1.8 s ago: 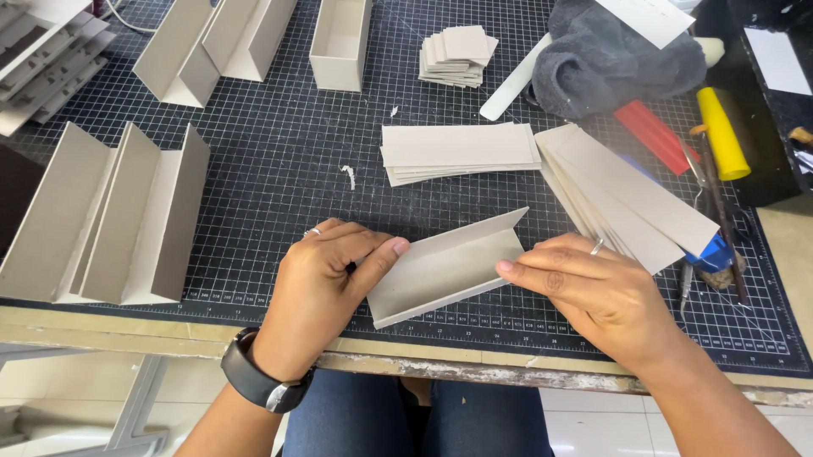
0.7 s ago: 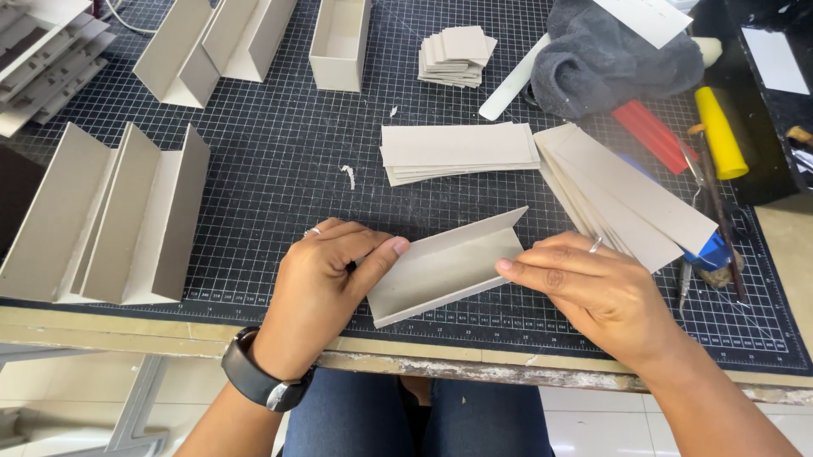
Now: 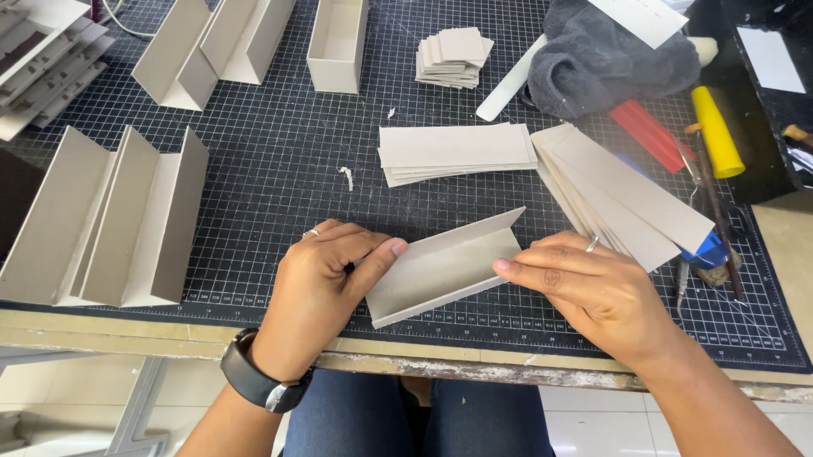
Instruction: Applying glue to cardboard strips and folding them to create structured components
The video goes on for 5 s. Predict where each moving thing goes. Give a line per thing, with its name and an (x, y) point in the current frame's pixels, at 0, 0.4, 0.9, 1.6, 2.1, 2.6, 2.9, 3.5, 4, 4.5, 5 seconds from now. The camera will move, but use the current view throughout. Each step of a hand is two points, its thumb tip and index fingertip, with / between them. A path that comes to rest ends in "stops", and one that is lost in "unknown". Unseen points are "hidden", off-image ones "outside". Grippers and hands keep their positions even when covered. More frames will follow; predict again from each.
left hand: (397, 250)/(398, 254) (397, 250)/(400, 255) (397, 248)/(399, 255) (395, 249)/(397, 256) (388, 333)/(394, 303) (383, 333)/(394, 306) (383, 331)/(394, 306) (385, 329)/(394, 305) (368, 328)/(374, 292) (278, 303)/(285, 269) (337, 225)/(348, 192)
right hand: (530, 281)/(506, 267) (529, 281)/(506, 267) (531, 281)/(506, 267) (527, 278)/(503, 263) (529, 281)/(504, 264) (550, 273)/(530, 263) (552, 274)/(531, 262) (553, 274)/(531, 261) (561, 260)/(554, 242) outside outside

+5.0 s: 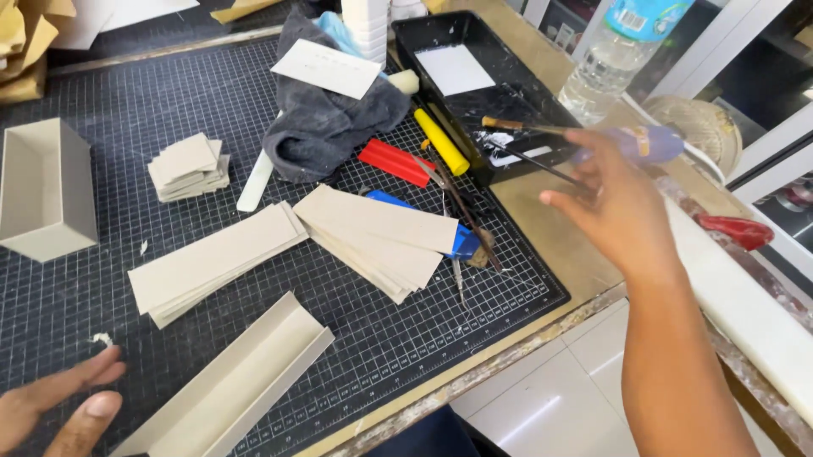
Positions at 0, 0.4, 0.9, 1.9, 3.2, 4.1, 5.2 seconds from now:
U-shaped grey cardboard channel: (231, 386) (231, 386) (229, 385) (230, 391) (216, 395) stops
thin black glue brush: (549, 169) (562, 112) (538, 106) (437, 252) outside outside outside
left hand: (114, 396)/(119, 350) (161, 381)/(175, 347) (171, 396)/(180, 363) (186, 386)/(198, 370) (189, 378)/(163, 428) (187, 379)/(153, 434) (190, 380)/(168, 426)
right hand: (544, 196)/(565, 139) (563, 100)/(548, 111) (541, 101)/(529, 120) (543, 226)/(526, 219) outside outside (246, 437)/(229, 432)

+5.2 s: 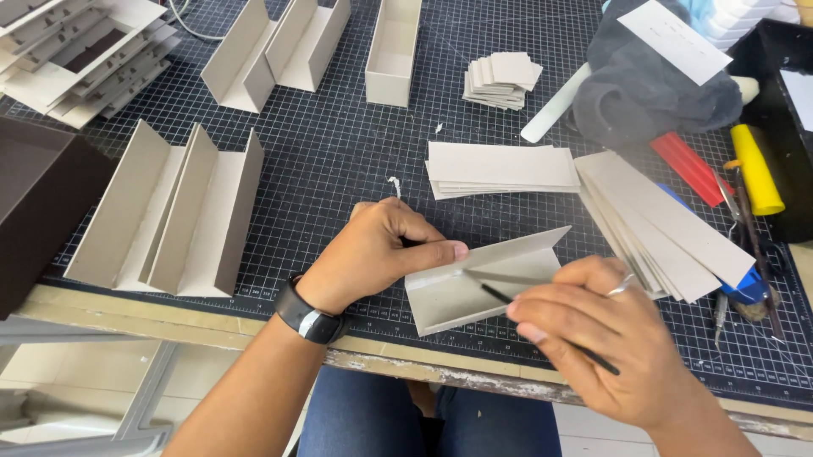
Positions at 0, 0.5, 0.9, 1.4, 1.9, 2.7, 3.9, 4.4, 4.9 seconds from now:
U-shaped grey cardboard channel: (485, 282) (488, 282) (491, 285) (469, 287) (470, 289) (491, 285) stops
thin black glue brush: (539, 321) (637, 303) (789, 248) outside outside (605, 329) (543, 333) (582, 316) (555, 334)
left hand: (465, 253)/(428, 277) (465, 253)/(421, 279) (455, 258)/(437, 275) (432, 259)/(428, 278) (432, 264)/(442, 263) (463, 261)/(449, 276) (466, 261)/(456, 274) stops
right hand: (526, 326)/(509, 313) (630, 301)/(607, 293) unknown

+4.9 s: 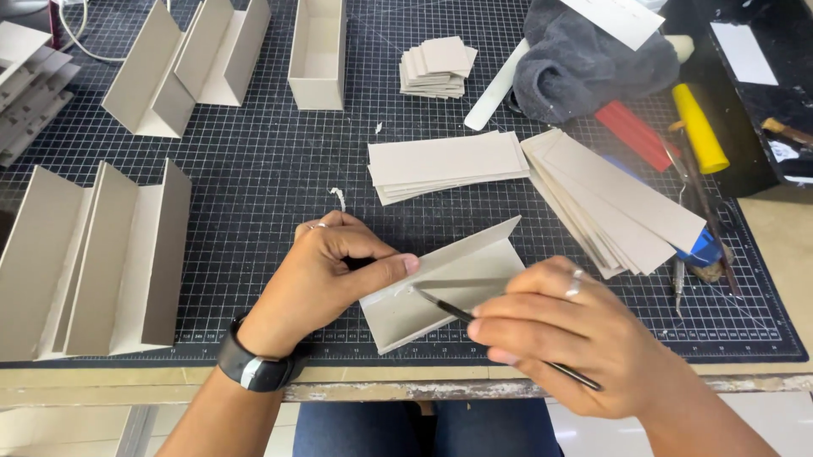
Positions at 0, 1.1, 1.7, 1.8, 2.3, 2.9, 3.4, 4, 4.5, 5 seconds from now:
U-shaped grey cardboard channel: (442, 286) (448, 291) (425, 288) (424, 289) (439, 295) (453, 290) stops
thin black glue brush: (506, 338) outside outside outside outside (705, 308) (578, 306) (587, 294) (584, 309) (590, 292)
left hand: (414, 268)/(406, 284) (407, 275)/(403, 282) (377, 269)/(389, 262) (377, 269)/(389, 261) (399, 273)/(403, 269) (412, 270)/(413, 280) stops
right hand: (505, 349)/(480, 327) outside outside outside outside (723, 311)/(683, 298) (574, 311)/(551, 298) (571, 306)/(555, 296) (575, 310)/(557, 300) (578, 299)/(562, 286)

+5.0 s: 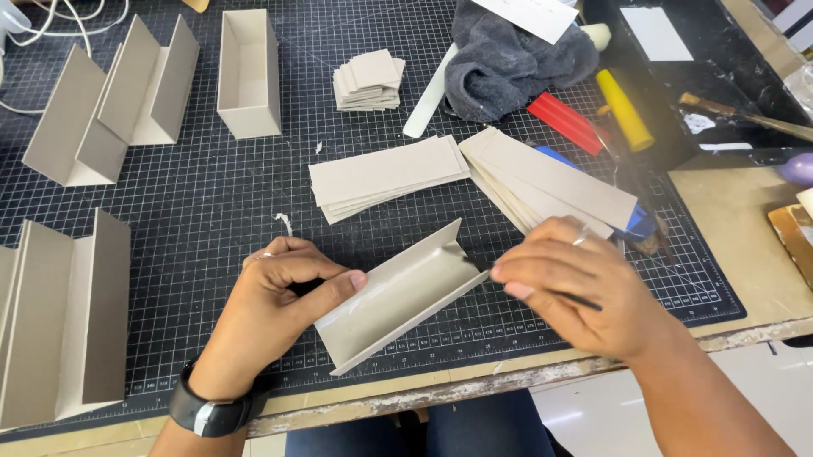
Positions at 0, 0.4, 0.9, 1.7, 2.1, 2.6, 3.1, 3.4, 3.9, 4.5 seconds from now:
thin black glue brush: (523, 279) (560, 254) (541, 242) (538, 251) (538, 257) (540, 254) (473, 288) (458, 305) (441, 319) (423, 337)
right hand: (514, 288)/(497, 277) (547, 258)/(536, 253) (522, 238)/(516, 238) (527, 239)/(520, 242) (534, 252)/(517, 249) (536, 252)/(521, 246) (462, 285)/(459, 276) (445, 306)/(444, 298) (420, 318)/(424, 316) (409, 335)/(410, 330)

